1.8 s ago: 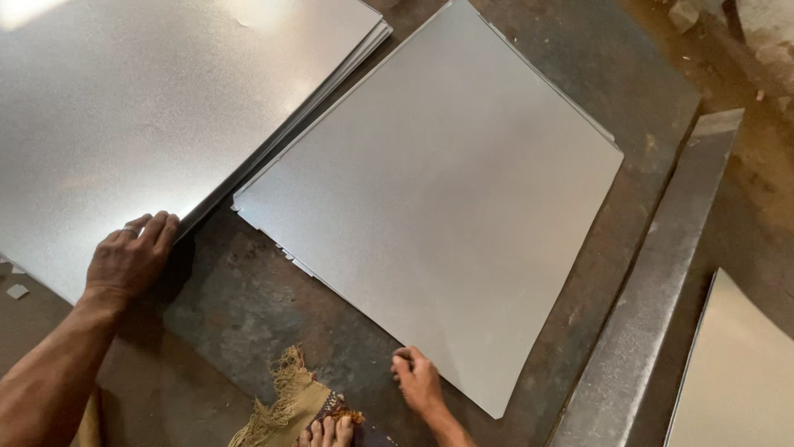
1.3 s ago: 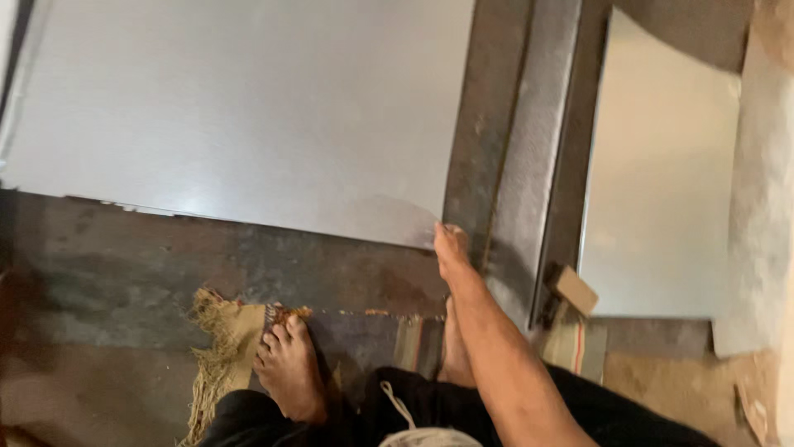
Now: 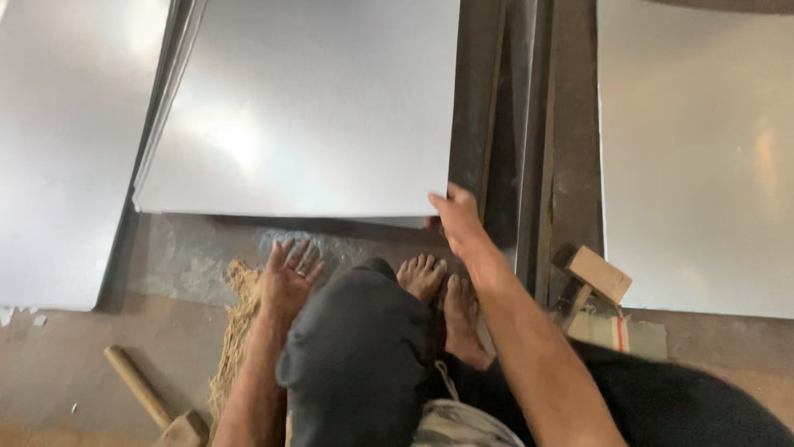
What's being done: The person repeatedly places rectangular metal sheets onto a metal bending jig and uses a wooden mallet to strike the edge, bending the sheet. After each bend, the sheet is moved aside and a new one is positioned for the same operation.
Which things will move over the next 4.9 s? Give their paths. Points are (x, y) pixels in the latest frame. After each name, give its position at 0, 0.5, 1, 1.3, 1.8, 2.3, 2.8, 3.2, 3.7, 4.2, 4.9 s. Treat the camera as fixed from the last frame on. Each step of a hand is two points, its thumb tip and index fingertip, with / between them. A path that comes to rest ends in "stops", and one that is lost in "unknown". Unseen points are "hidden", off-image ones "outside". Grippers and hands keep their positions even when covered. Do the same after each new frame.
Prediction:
galvanized metal sheet with a curved edge: (304, 93) (358, 120) (394, 123) (404, 107) (426, 121) (418, 148) (415, 150) (413, 151) (418, 142) (412, 122) (390, 90)
wooden mallet: (591, 287) (591, 287) (591, 287) (591, 287) (592, 297) (578, 310) (559, 290) (564, 272) (615, 315) (616, 284) (590, 139)
left hand: (274, 249)/(291, 243) (346, 245)/(355, 244) (374, 228)/(382, 232) (387, 217)/(387, 222) (510, 199)/(524, 188) (506, 221)/(517, 213) unknown
right hand: (430, 193)/(424, 188) (494, 226)/(492, 221) (505, 267)/(513, 260) (505, 250)/(510, 249) (565, 320)/(585, 325) (554, 346)/(559, 360) (552, 325)/(567, 325) (575, 303)/(566, 312) (576, 332)/(552, 346) (584, 310)/(574, 331) (555, 206)/(553, 211)

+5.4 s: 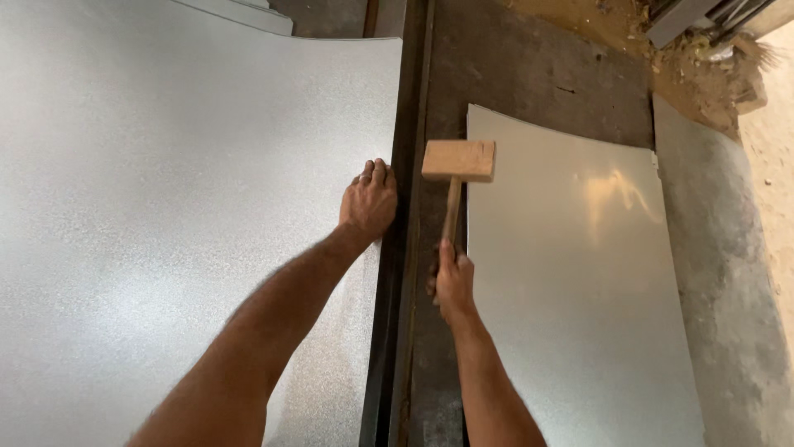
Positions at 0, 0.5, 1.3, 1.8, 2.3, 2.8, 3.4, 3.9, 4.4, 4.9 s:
galvanized metal sheet with a curved edge: (180, 230) (200, 215) (195, 252) (181, 365) (170, 355) (174, 356) (192, 351) (199, 343) stops
wooden mallet: (457, 180) (430, 129) (426, 213) outside outside (411, 429) (427, 422) outside outside outside
left hand: (385, 191)/(386, 165) (385, 202)/(389, 170) (390, 324)/(376, 252) outside/(363, 357) outside/(364, 360) outside/(365, 362) outside/(360, 364) outside/(358, 363) stops
right hand: (444, 237)/(433, 255) (422, 180)/(421, 193) (418, 275)/(417, 281) outside outside outside outside outside outside outside

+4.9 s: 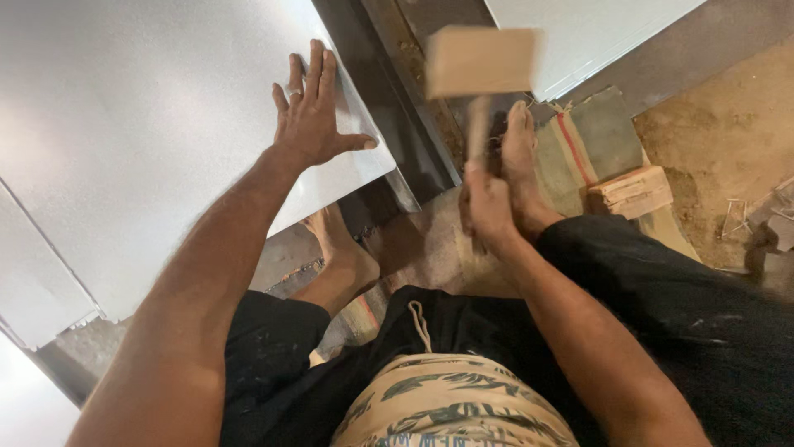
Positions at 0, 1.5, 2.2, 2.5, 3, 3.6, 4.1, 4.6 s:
galvanized metal sheet with a curved edge: (167, 106) (138, 88) (132, 73) (122, 74) (129, 77) (116, 67) (112, 66) (112, 61)
wooden mallet: (480, 89) (376, 22) outside outside outside outside outside outside
left hand: (371, 151)/(328, 54) (375, 115)/(322, 71) (374, 114)/(324, 63) (369, 103)/(324, 47) (368, 107)/(327, 59) (365, 98)/(318, 52) (349, 72)/(307, 27) (346, 75)/(310, 32)
right hand: (476, 160)/(476, 193) (416, 76)/(424, 101) (430, 67)/(441, 89) (373, 6)/(399, 3) (440, 36)/(432, 69) (420, 41)/(420, 72) outside outside

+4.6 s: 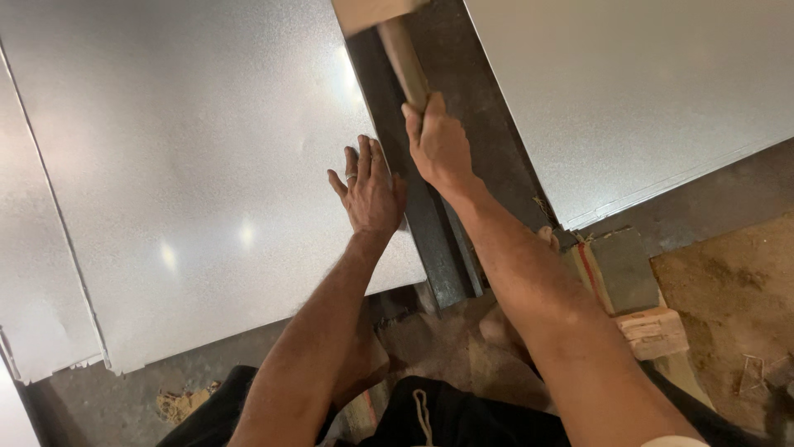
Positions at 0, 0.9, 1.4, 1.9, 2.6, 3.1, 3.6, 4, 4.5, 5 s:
galvanized metal sheet with a curved edge: (205, 149) (210, 147) (211, 146) (211, 147) (180, 127) (184, 159) (177, 146) (181, 157) stops
wooden mallet: (388, 22) (487, 40) (478, 52) (441, 101) (499, 182) (489, 111) (447, 66) outside outside (395, 14)
left hand: (395, 180)/(371, 143) (394, 180)/(371, 143) (392, 180)/(370, 144) (403, 204)/(368, 162) (375, 207)/(345, 196) (376, 112)/(353, 76) (377, 126)/(356, 92) (377, 129)/(359, 95) stops
right hand: (414, 96)/(426, 101) (448, 119)/(439, 141) (451, 131)/(445, 157) (451, 164)/(449, 189) (500, 237)/(497, 258) (492, 188)/(487, 204) (463, 138)/(465, 159) (413, 90)/(424, 99) (404, 50)/(414, 66) (414, 81)/(418, 113)

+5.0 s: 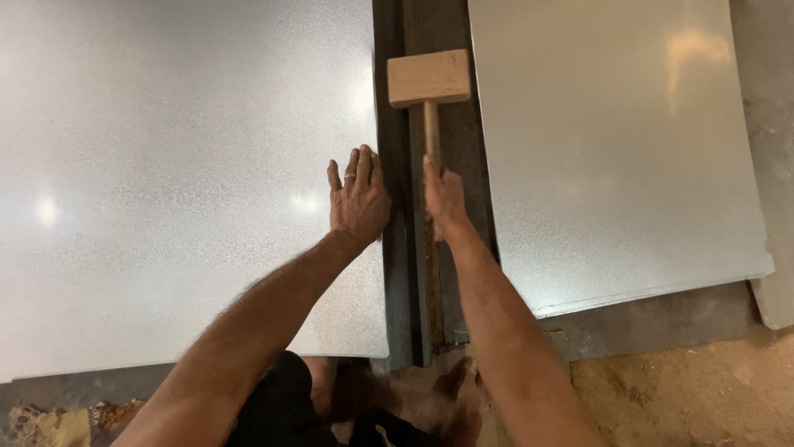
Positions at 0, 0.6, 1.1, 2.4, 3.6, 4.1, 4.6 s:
galvanized metal sheet with a curved edge: (180, 149) (189, 148) (198, 153) (173, 151) (181, 116) (186, 118) (190, 114)
wooden mallet: (429, 99) (426, 117) (487, 127) (476, 160) (433, 6) outside (480, 53)
left hand: (378, 188)/(372, 154) (376, 189)/(370, 154) (379, 192)/(369, 155) (395, 217)/(371, 164) (381, 155)/(370, 111) stops
right hand: (426, 159)/(420, 186) (427, 171)/(419, 197) (449, 178)/(434, 202) (465, 223)/(451, 245) (430, 97)/(434, 114) (439, 84)/(441, 92) (447, 105)/(435, 130)

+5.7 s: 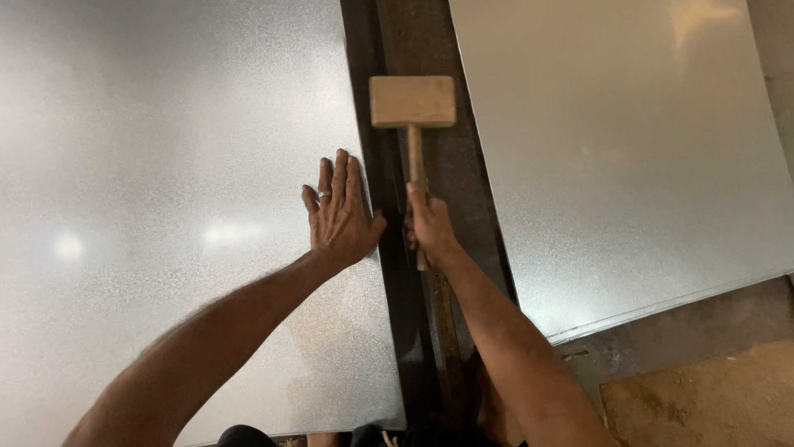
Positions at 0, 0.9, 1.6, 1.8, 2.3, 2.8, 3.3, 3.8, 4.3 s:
galvanized metal sheet with a curved edge: (174, 192) (168, 188) (163, 212) (170, 208) (173, 212) (173, 207) stops
wooden mallet: (413, 123) (563, 99) (420, 66) (413, 26) outside outside outside outside (463, 31)
left hand: (377, 219)/(349, 159) (372, 166)/(345, 118) (362, 178)/(345, 142) (359, 182)/(346, 143) stops
right hand: (418, 180)/(417, 208) (470, 161)/(464, 170) (423, 142)/(418, 160) (425, 121)/(425, 139) (402, 68)/(408, 83) (399, 36)/(404, 54) (405, 48)/(400, 77) (416, 63)/(407, 93) (424, 87)/(414, 114)

